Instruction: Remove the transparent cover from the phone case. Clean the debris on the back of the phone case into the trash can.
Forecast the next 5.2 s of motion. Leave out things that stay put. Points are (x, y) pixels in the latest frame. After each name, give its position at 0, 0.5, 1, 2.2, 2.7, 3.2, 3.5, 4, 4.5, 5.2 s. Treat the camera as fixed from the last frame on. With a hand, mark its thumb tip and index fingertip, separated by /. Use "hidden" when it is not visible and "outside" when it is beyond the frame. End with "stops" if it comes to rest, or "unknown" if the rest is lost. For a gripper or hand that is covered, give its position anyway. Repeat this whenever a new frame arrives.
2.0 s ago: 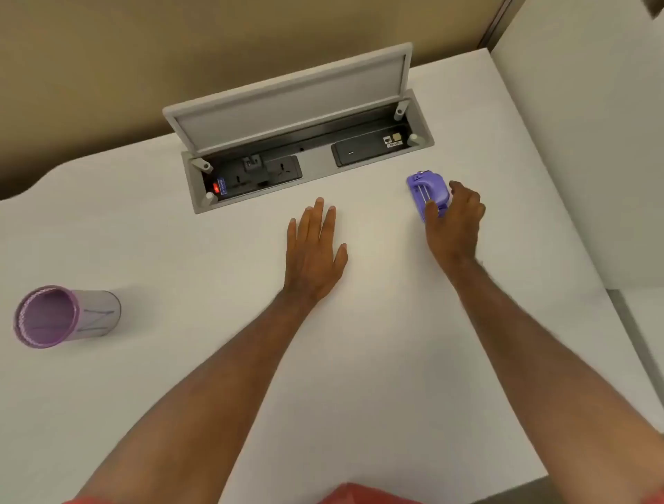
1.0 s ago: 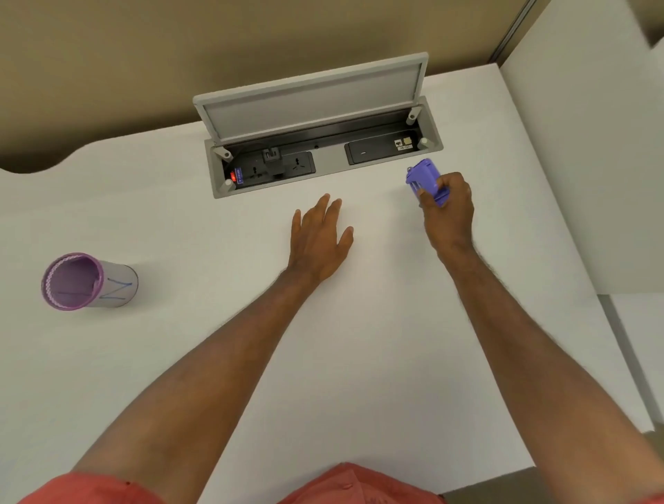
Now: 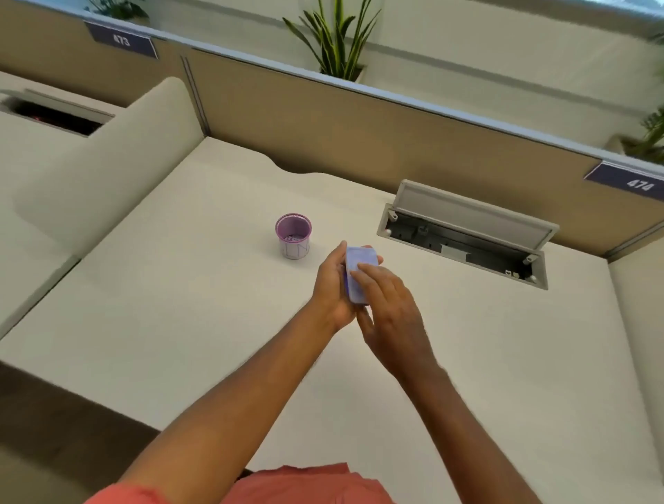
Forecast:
purple phone case (hole-punch-like body): (361, 274) (315, 274) (298, 270) (283, 271) (283, 273) (283, 242) (288, 223) (284, 197) (281, 200) (286, 207)
transparent plastic cover: (362, 272) (310, 270) (290, 262) (320, 265) (308, 263) stops
left hand: (341, 245)/(369, 254) (297, 248)/(322, 255) (286, 247)/(309, 254) (272, 247)/(293, 252) (271, 250)/(292, 255) (267, 223)/(288, 225) (268, 207)/(289, 214) (273, 193)/(277, 193) (272, 198)/(273, 195) (275, 203)/(275, 198)
right hand: (359, 305)/(360, 274) (315, 308)/(308, 276) (298, 297)/(290, 271) (337, 285)/(338, 284) (339, 294)/(341, 291) (298, 248)/(294, 245) (303, 228)/(298, 225) (304, 206)/(299, 198) (286, 212)/(288, 188) (300, 237)/(293, 205)

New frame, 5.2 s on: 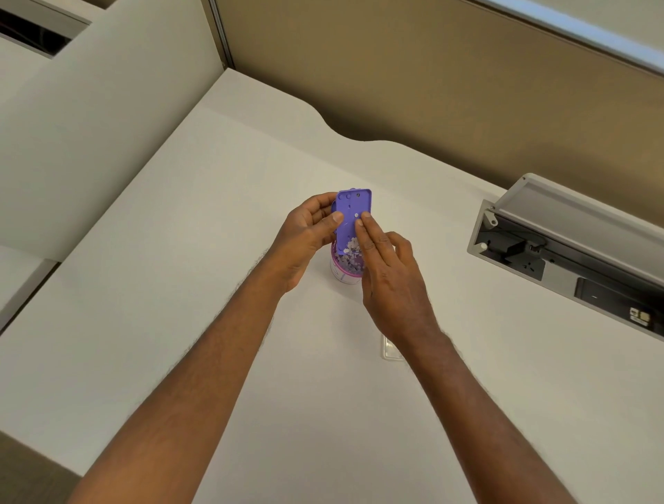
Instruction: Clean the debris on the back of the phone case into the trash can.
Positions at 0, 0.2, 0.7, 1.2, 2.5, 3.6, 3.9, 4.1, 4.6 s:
purple phone case (hole-punch-like body): (353, 220) (352, 220) (356, 221) (358, 222) (377, 260) (378, 258) (386, 252) (371, 230) (356, 234)
transparent plastic cover: (390, 347) (390, 347) (390, 347) (390, 347) (390, 347) (390, 347) (390, 347) (390, 347) (393, 331)
left hand: (338, 217)/(336, 201) (337, 218)/(334, 201) (340, 223)/(336, 202) (345, 225)/(341, 202) (370, 272)/(376, 242) (376, 277)/(349, 221) (383, 266)/(377, 225) (370, 247)/(359, 212) (341, 233)/(348, 222)
right hand: (370, 271)/(366, 224) (371, 278)/(366, 238) (371, 279)/(366, 243) (372, 281)/(371, 244) (391, 263)/(393, 252) (399, 276)/(403, 254) (410, 248)/(411, 234) (417, 260)/(414, 250) (379, 342)/(394, 320)

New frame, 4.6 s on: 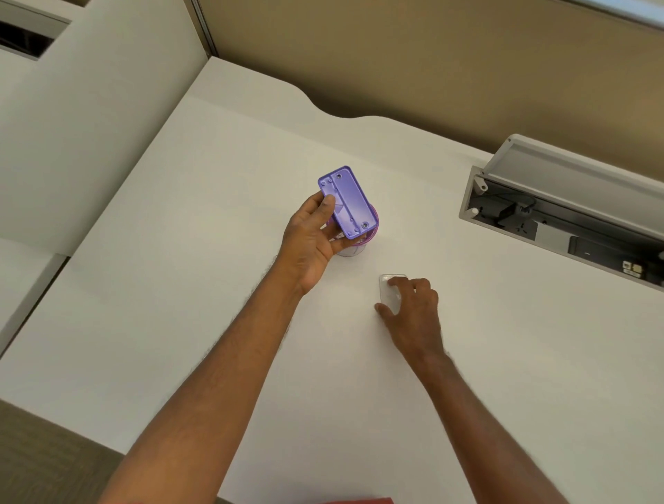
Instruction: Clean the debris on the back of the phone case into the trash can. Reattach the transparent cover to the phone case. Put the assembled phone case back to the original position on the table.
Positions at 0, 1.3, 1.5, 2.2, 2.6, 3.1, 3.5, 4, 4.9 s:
purple phone case (hole-punch-like body): (348, 203) (384, 282) (394, 296) (420, 331) (436, 345) (443, 335) (477, 353) (582, 383) outside
transparent plastic cover: (390, 294) (388, 330) (403, 359) (450, 450) (474, 472) (489, 453) (553, 497) outside hidden
left hand: (333, 202)/(339, 193) (363, 263)/(378, 241) (369, 277)/(382, 249) (400, 313)/(411, 278) (421, 318)/(437, 300) (429, 300)/(427, 290) (464, 320)/(467, 311) (626, 405)/(565, 323) outside/(645, 294)
right hand: (378, 308)/(392, 286) (411, 276)/(417, 264) (426, 287)/(433, 279) (466, 321)/(456, 299) (475, 302)/(463, 291) (481, 359)/(481, 353) (498, 393)/(495, 396) (569, 428)/(612, 367) outside

